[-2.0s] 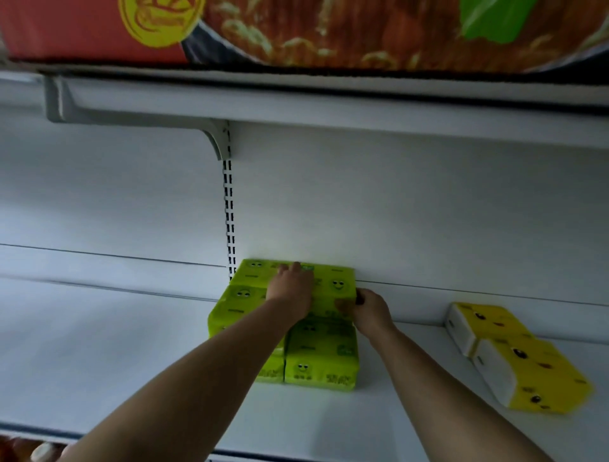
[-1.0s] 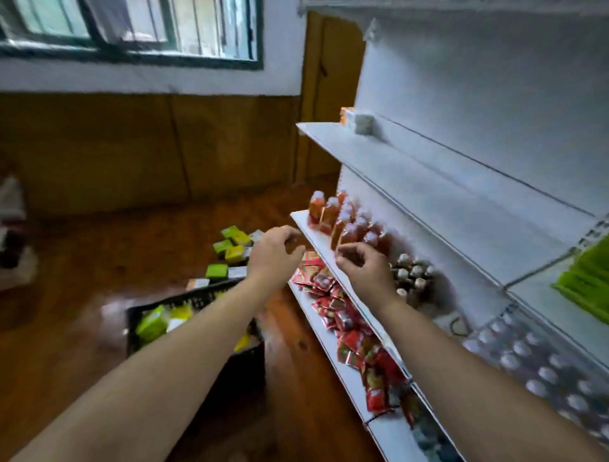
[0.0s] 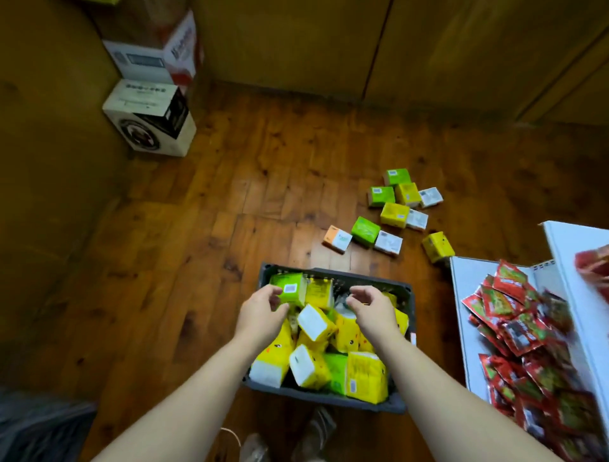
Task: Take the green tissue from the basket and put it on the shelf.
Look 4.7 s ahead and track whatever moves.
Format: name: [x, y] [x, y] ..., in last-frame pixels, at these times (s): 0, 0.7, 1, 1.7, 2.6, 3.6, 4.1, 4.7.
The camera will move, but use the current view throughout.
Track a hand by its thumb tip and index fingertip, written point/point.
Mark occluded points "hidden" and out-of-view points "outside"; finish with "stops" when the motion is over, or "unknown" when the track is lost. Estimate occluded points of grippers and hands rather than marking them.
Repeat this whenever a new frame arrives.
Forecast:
green tissue pack: [288, 289] [287, 287] [297, 293] [505, 333] hidden hidden hidden hidden
left hand: [288, 304]/[283, 293] [279, 301]/[275, 297] [288, 310]/[288, 307] [461, 345]/[467, 317] unknown
right hand: [346, 301]/[347, 292] [290, 303]/[299, 291] [311, 302]/[309, 290] [535, 346]/[561, 341] unknown

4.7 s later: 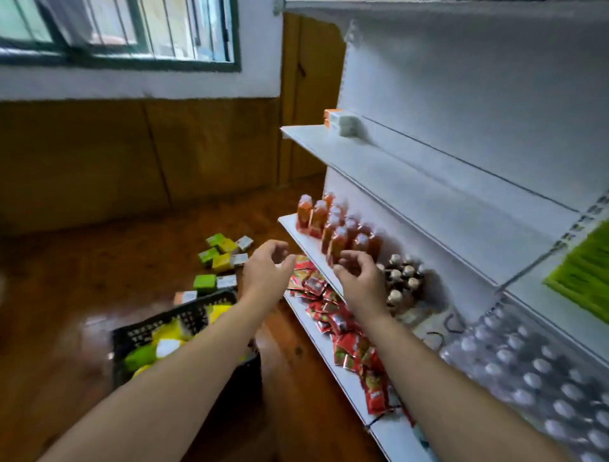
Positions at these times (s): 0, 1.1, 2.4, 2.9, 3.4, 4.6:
yellow tissue pack: [229, 355] [229, 355] [226, 256] [311, 199] outside hidden
left hand: [291, 254]/[288, 246] [197, 325]/[196, 326] [212, 251]/[212, 249] [299, 192]/[296, 190] outside outside
right hand: [336, 266]/[336, 255] [229, 317]/[230, 315] [238, 249]/[244, 252] [318, 195]/[330, 195] outside unknown

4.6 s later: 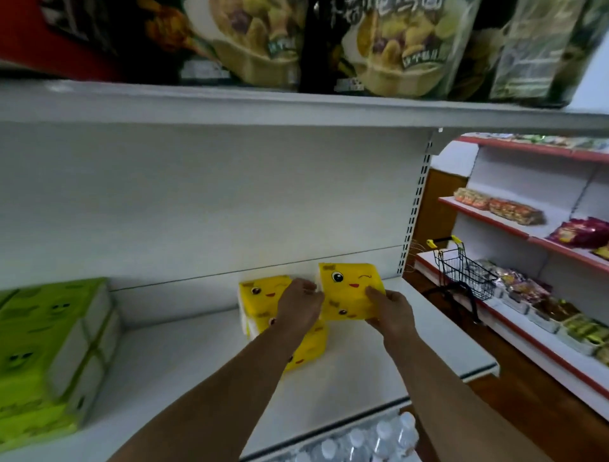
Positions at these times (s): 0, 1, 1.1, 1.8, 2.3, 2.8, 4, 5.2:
yellow tissue pack: [350, 290] [324, 290] [331, 288] stops
left hand: [323, 295]/[318, 288] [313, 300]/[304, 283] [318, 307]/[302, 287] unknown
right hand: [365, 289]/[369, 291] [335, 300]/[335, 293] [341, 299]/[350, 287] outside unknown

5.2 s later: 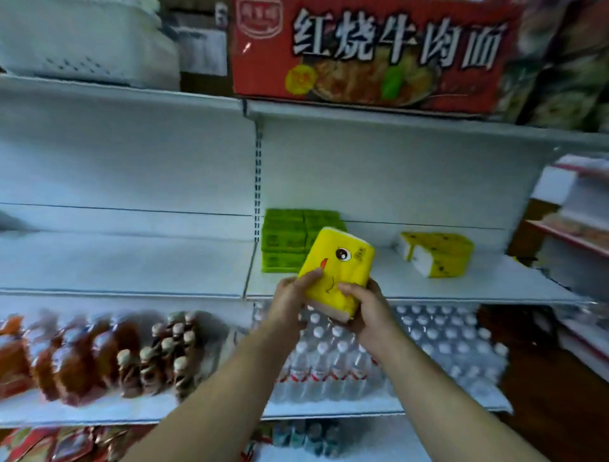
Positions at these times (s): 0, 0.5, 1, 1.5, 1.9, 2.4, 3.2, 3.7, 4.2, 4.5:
yellow tissue pack: [335, 271] [406, 248] [432, 225] [421, 229] stops
left hand: [323, 270]/[318, 275] [394, 234]/[385, 239] [422, 224]/[416, 226] [419, 233]/[406, 229] [417, 230]/[396, 225] [267, 245]/[253, 242] outside outside outside outside
right hand: [328, 289]/[336, 274] [429, 252]/[423, 257] [447, 230]/[448, 230] [438, 230]/[436, 228] [441, 220]/[444, 213] [284, 254]/[280, 250] outside outside outside outside

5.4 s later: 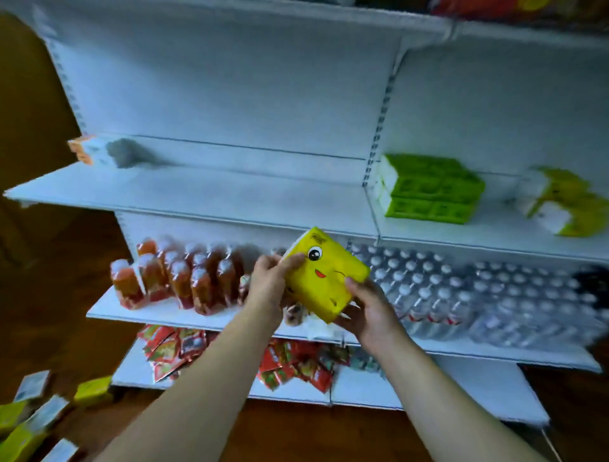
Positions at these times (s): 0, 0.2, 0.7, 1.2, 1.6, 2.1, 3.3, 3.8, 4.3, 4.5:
yellow tissue pack: [323, 273] [457, 244] outside [604, 187] [586, 192] outside hidden hidden hidden hidden
left hand: [304, 258]/[290, 261] [428, 229]/[412, 232] [607, 214]/[594, 217] [604, 196]/[566, 197] [591, 207]/[554, 205] [542, 212]/[507, 202] outside outside outside outside
right hand: [341, 283]/[339, 273] [474, 248]/[462, 250] outside [607, 193]/[606, 194] [593, 196]/[584, 201] [591, 189]/[589, 187] outside outside outside outside

